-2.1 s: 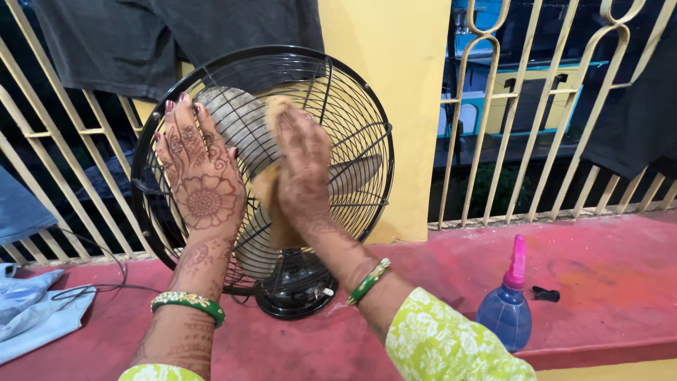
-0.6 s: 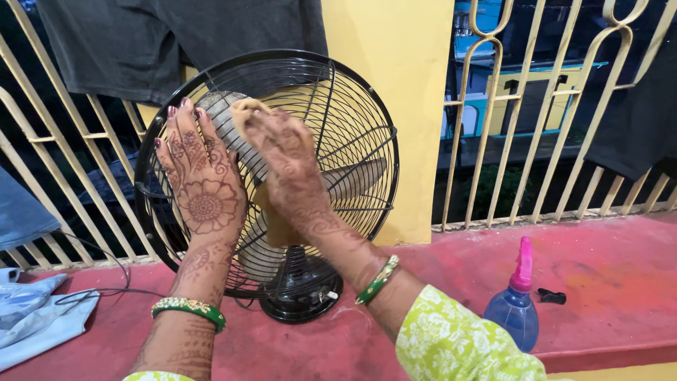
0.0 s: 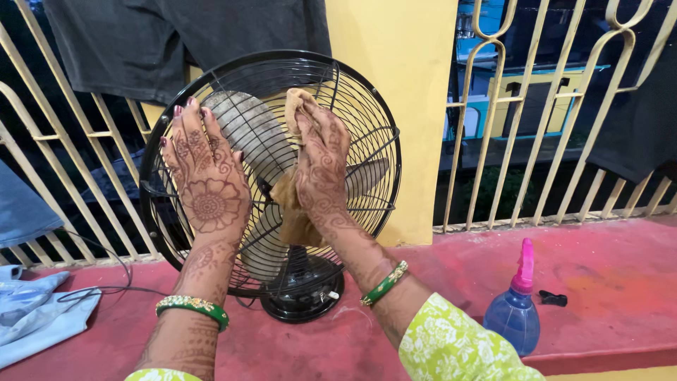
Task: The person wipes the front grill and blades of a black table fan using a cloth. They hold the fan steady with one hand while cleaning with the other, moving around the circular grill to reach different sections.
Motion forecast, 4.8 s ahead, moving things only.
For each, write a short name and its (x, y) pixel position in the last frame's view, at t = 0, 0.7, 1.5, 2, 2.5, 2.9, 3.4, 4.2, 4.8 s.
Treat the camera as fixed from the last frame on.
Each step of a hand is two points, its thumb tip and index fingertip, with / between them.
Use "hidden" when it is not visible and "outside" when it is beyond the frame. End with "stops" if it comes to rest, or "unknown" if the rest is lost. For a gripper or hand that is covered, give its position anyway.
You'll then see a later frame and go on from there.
tan cleaning cloth: (290, 180) (270, 164) (261, 194) (259, 211) (265, 200) (266, 184) (258, 172) (280, 196) (232, 111)
left hand: (242, 155)/(203, 110) (241, 152)/(205, 107) (238, 153)/(208, 109) (247, 155)/(207, 110) (242, 150)/(206, 107) (243, 150)/(206, 108) (244, 149)/(205, 107) (251, 153)/(209, 108) (239, 158)/(204, 96)
right hand: (305, 147)/(295, 108) (289, 180)/(272, 141) (277, 209)/(258, 181) (268, 203)/(251, 176) (283, 208)/(265, 178) (285, 176)/(270, 147) (280, 178)/(260, 150) (294, 201)/(282, 177) (236, 124)/(236, 82)

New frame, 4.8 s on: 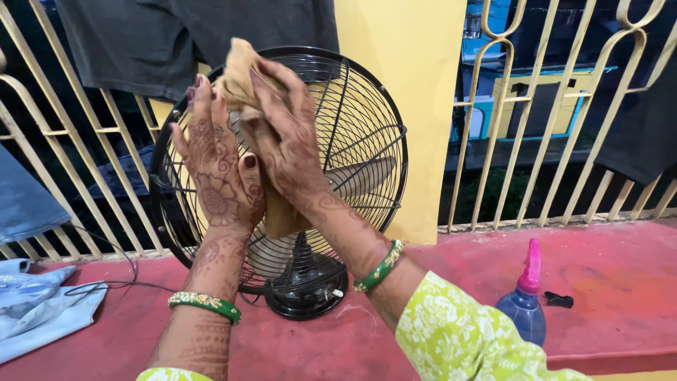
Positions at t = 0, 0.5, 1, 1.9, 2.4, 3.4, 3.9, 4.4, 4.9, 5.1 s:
tan cleaning cloth: (245, 106) (266, 135) (291, 133) (283, 139) (270, 149) (255, 171) (255, 167) stops
left hand: (251, 152)/(217, 91) (290, 151)/(236, 92) (279, 101)/(258, 48) (268, 108)/(253, 61) (252, 113)/(242, 84) (232, 143)/(216, 98) (235, 135)/(211, 99) (241, 129)/(203, 94) (227, 128)/(197, 93) (232, 124)/(201, 91)
right hand: (249, 119)/(250, 77) (287, 124)/(267, 66) (317, 94)/(325, 49) (313, 143)/(321, 90) (313, 144)/(318, 94) (310, 145)/(318, 95) stops

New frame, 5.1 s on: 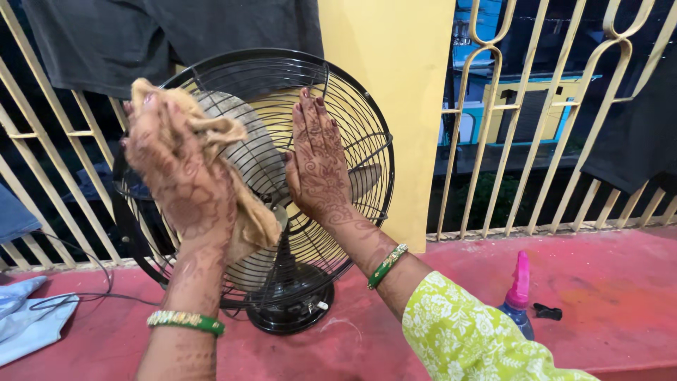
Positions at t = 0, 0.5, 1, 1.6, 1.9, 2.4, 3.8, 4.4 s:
tan cleaning cloth: (231, 175) (235, 169) (326, 153) (334, 145) (323, 143) (322, 144) (321, 148) (329, 154)
black table fan: (257, 190) (257, 191) (257, 191) (272, 187) (274, 185) stops
left hand: (207, 132)/(170, 96) (224, 133)/(181, 92) (334, 162)/(318, 88) (302, 104)/(299, 49) (305, 110)/(302, 53) (299, 108)/(301, 56) (295, 108)/(294, 60) (301, 118)/(296, 62)
right hand: (290, 158)/(299, 105) (290, 151)/(295, 105) (338, 140)/(343, 103) (328, 164)/(355, 124) (333, 140)/(341, 103) (336, 137)/(333, 104) (335, 139)/(330, 104) (337, 147)/(337, 111)

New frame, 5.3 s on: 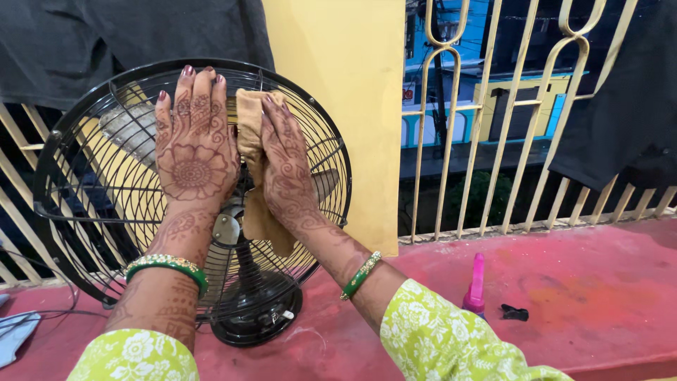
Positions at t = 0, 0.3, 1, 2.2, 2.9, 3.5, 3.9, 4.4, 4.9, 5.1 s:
tan cleaning cloth: (253, 159) (273, 169) (249, 156) (278, 167) (268, 158) (257, 155) (209, 133) (207, 135) (232, 142) (183, 130)
black table fan: (206, 201) (203, 199) (200, 202) (205, 201) (206, 203) (202, 205) (188, 214) (175, 213) (166, 217) (166, 218)
left hand: (228, 125)/(217, 73) (231, 130)/(216, 72) (229, 126)/(216, 74) (233, 134)/(219, 75) (235, 134)/(217, 74) (228, 128)/(218, 73) (144, 139)/(112, 78) (137, 142)/(113, 90) (115, 136)/(77, 82) (128, 144)/(94, 93)
right hand: (271, 152)/(263, 115) (277, 163)/(278, 129) (267, 146)/(258, 108) (286, 153)/(282, 119) (285, 150)/(281, 112) (280, 149)/(267, 113) (230, 150)/(217, 103) (220, 139)/(204, 92) (235, 137)/(228, 86) (204, 145)/(187, 96)

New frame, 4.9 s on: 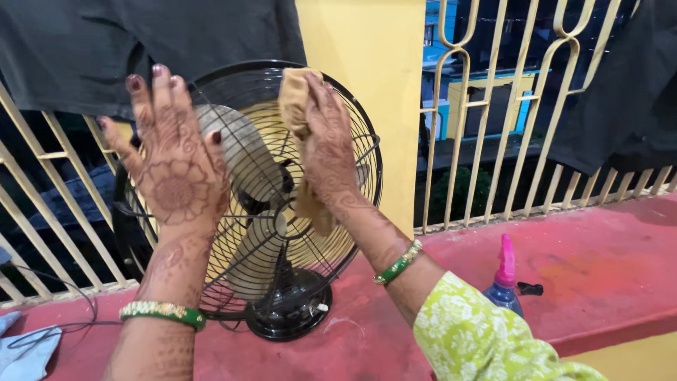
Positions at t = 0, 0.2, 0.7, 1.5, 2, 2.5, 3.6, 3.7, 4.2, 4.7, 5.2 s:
tan cleaning cloth: (297, 132) (258, 122) (242, 116) (267, 116) (237, 119) (236, 118) (285, 125) (256, 126) (252, 132) (243, 137) (242, 132)
black table fan: (252, 201) (251, 202) (248, 196) (242, 198) (241, 201) (238, 201) (245, 193) stops
left hand: (213, 125)/(175, 77) (222, 133)/(186, 88) (214, 129)/(186, 92) (216, 133)/(183, 90) (216, 140)/(182, 93) (214, 138)/(181, 90) (216, 137)/(184, 97) (217, 135)/(186, 96) (217, 137)/(186, 95) (220, 135)/(187, 101) (218, 144)/(181, 100)
right hand: (298, 128)/(297, 80) (273, 136)/(267, 89) (264, 139)/(254, 91) (275, 139)/(277, 88) (264, 142)/(254, 97) (259, 144)/(246, 104) (293, 138)/(293, 98) (272, 155)/(266, 113) (276, 164)/(262, 127) (272, 175)/(253, 134) (269, 166)/(257, 126)

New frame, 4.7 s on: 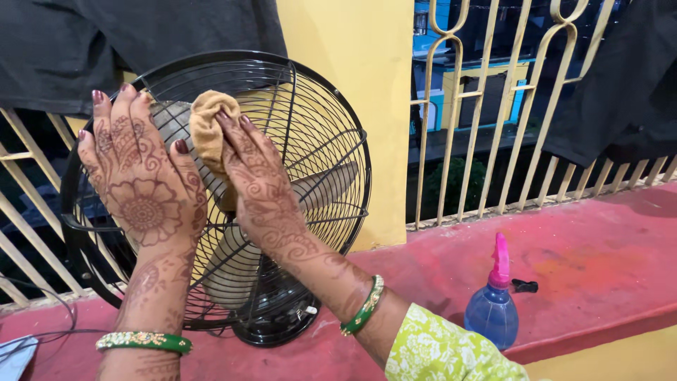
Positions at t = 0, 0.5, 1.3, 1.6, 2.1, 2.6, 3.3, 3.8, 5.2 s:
tan cleaning cloth: (213, 138) (211, 132) (212, 139) (250, 145) (239, 153) (249, 159) (257, 162) (264, 162) (291, 154)
black table fan: (222, 198) (220, 198) (216, 203) (218, 204) (222, 198) (216, 193) (211, 187) (204, 182) (213, 193)
left hand: (183, 138)/(143, 99) (183, 147)/(136, 99) (190, 143)/(135, 92) (188, 151)/(142, 93) (209, 170)/(154, 123) (210, 178)/(159, 137) (212, 191)/(167, 146) (224, 196)/(184, 150) (226, 167)/(178, 118)
right hand: (247, 179)/(223, 134) (244, 169)/(228, 125) (251, 171)/(231, 130) (266, 168)/(258, 130) (266, 179)/(250, 143) (267, 182)/(256, 146) (275, 182)/(264, 147) (278, 182)/(272, 146) (298, 163)/(298, 134)

